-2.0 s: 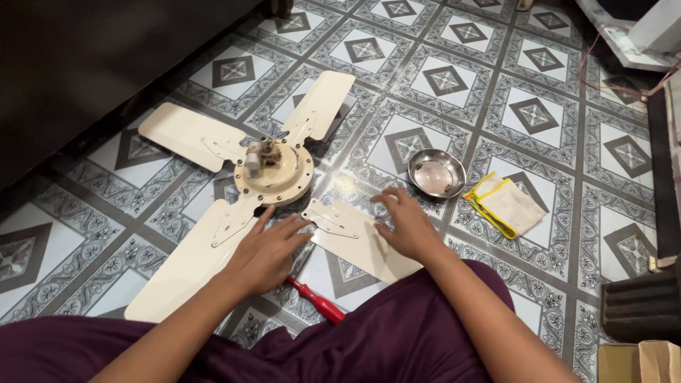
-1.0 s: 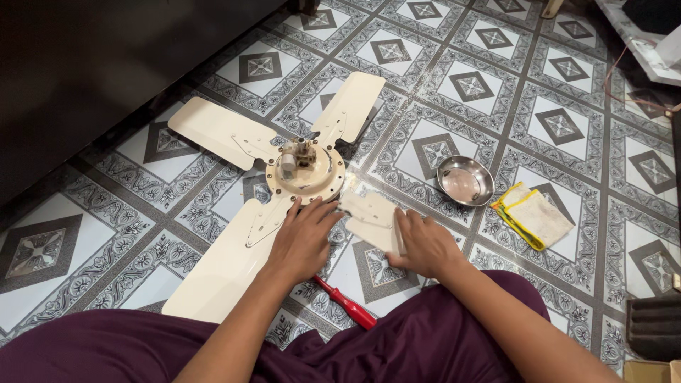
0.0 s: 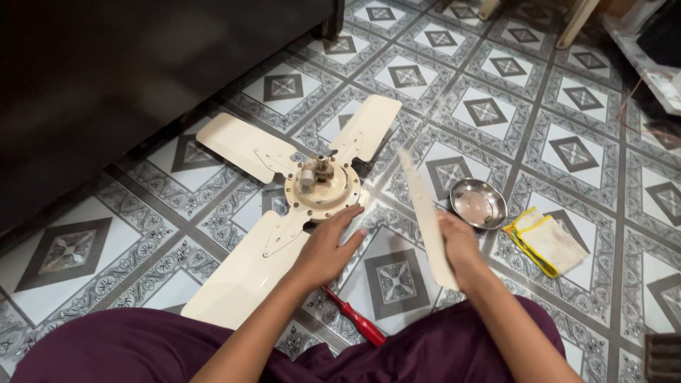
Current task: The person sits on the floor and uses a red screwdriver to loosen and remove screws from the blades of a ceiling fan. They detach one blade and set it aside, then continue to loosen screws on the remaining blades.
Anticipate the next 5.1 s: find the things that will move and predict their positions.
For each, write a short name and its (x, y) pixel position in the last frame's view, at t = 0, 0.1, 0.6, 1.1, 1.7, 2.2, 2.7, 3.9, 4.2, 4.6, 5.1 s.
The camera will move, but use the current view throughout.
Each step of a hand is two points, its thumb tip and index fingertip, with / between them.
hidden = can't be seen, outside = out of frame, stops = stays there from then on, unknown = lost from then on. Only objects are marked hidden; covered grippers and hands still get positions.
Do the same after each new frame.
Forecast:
cream fan blade: (430, 226) (407, 214) (266, 201) (191, 234) (163, 250) (163, 253) (144, 262) stops
left hand: (363, 232)/(360, 208) (357, 221)/(352, 222) (246, 178)/(257, 182) (165, 220)/(165, 219) (201, 239)/(158, 225) (203, 251)/(201, 230) (203, 262)/(184, 226) (257, 258)/(274, 207) (278, 249)/(297, 210) (296, 262)/(292, 220) (288, 265)/(287, 223)
right hand: (443, 219)/(428, 219) (407, 219)/(392, 218) (275, 208)/(268, 211) (203, 251)/(218, 220) (187, 259)/(193, 240) (217, 266)/(239, 264) (249, 257)/(272, 266) (361, 279)/(362, 225) (377, 271)/(372, 222) (384, 266)/(377, 227) (330, 339)/(349, 296)

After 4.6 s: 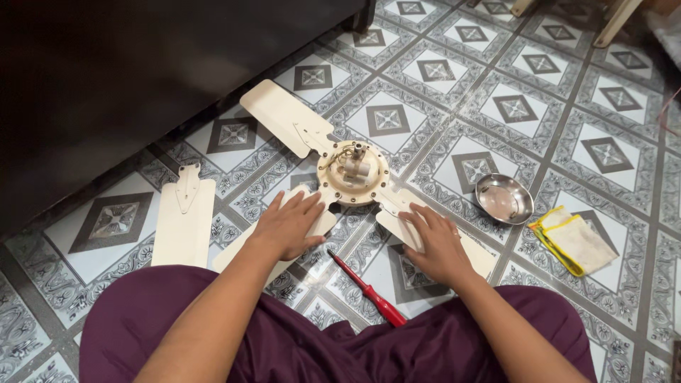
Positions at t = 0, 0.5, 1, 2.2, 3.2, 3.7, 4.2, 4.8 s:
cream ceiling fan: (353, 171) (351, 174) (355, 173) (352, 183) stops
red screwdriver: (369, 292) (371, 286) (394, 228) (409, 199) (385, 188) (366, 178) (395, 181) (364, 173)
right hand: (406, 251)/(402, 214) (353, 313)/(372, 276) (398, 238)/(407, 228) (431, 210)/(437, 199) (420, 196)/(424, 184) (406, 172)/(393, 170) (420, 172)/(434, 188) (399, 176)/(400, 169)

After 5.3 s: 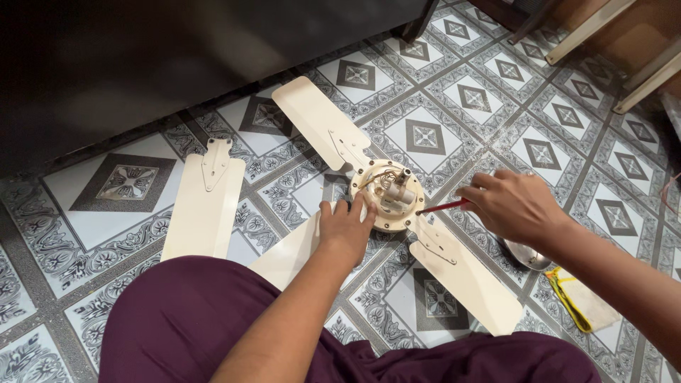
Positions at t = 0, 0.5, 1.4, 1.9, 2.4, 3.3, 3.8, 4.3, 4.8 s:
red screwdriver: (463, 202) (470, 203) (464, 206) (475, 219) (472, 200) (472, 203) (467, 213) (460, 208) (457, 207)
left hand: (347, 251)/(371, 206) (350, 245)/(373, 205) (347, 248)/(372, 205) (349, 247)/(374, 205) (349, 245)/(375, 207) (358, 257)/(375, 206) stops
right hand: (460, 208)/(459, 190) (474, 211)/(472, 203) (472, 207)/(466, 199) (481, 211)/(484, 230) (471, 207)/(473, 195) (478, 216)/(480, 206) (475, 214)/(463, 208) (474, 208)/(460, 202) (465, 204)/(466, 202)

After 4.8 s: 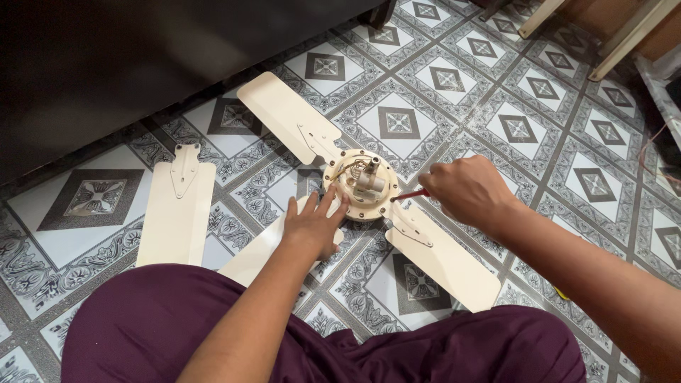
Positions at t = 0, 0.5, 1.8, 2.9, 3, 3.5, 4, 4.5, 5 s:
red screwdriver: (427, 191) (428, 191) (443, 197) (441, 193) (441, 194) (440, 192) (436, 190) (427, 186) (427, 189)
right hand: (434, 188)/(435, 185) (435, 189)/(437, 190) (439, 204)/(455, 202) (439, 202)/(451, 194) (438, 203)/(450, 194) (438, 201)/(449, 193) (433, 198)/(447, 191) (426, 189)/(436, 182) (426, 194)/(444, 195)

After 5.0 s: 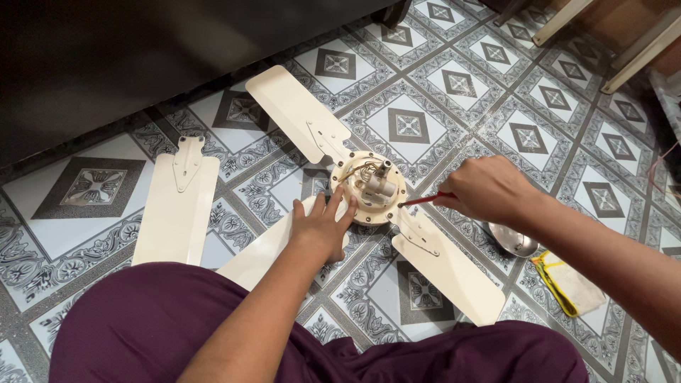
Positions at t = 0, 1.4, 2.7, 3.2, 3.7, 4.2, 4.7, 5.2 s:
red screwdriver: (438, 197) (446, 210) (445, 209) (454, 203) (449, 210) (450, 204) (442, 207) (444, 205)
left hand: (336, 253)/(355, 200) (328, 255)/(354, 195) (336, 262)/(357, 201) (349, 259)/(355, 193) (338, 260)/(358, 196) (331, 256)/(354, 197) (331, 254)/(357, 196) (327, 249)/(357, 197)
right hand: (437, 202)/(455, 204) (446, 217)/(442, 208) (443, 218)/(447, 207) (457, 194)/(467, 203) (448, 216)/(448, 208) (449, 204)/(461, 212) (445, 215)/(444, 204) (440, 206)/(446, 203)

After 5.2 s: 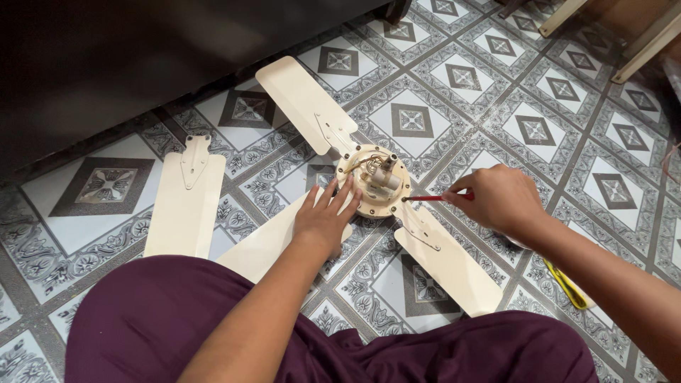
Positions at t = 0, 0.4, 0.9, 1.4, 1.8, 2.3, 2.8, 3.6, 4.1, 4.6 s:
red screwdriver: (449, 197) (438, 214) (454, 200) (456, 200) (450, 199) (456, 200) (450, 197) (460, 201) (440, 204) (452, 203)
left hand: (333, 242)/(362, 190) (330, 247)/(360, 192) (334, 247)/(359, 191) (330, 243)/(362, 191) (328, 236)/(362, 190) (327, 233)/(362, 190) (325, 234)/(362, 190) (327, 239)/(361, 190) (324, 237)/(359, 191) (324, 232)/(360, 189)
right hand: (445, 199)/(451, 195) (447, 221)/(447, 211) (455, 201)/(465, 207) (458, 208)/(458, 196) (445, 207)/(449, 197) (455, 192)/(467, 198) (455, 203)/(449, 192) (464, 203)/(458, 186) (446, 208)/(439, 203) (453, 196)/(468, 204)

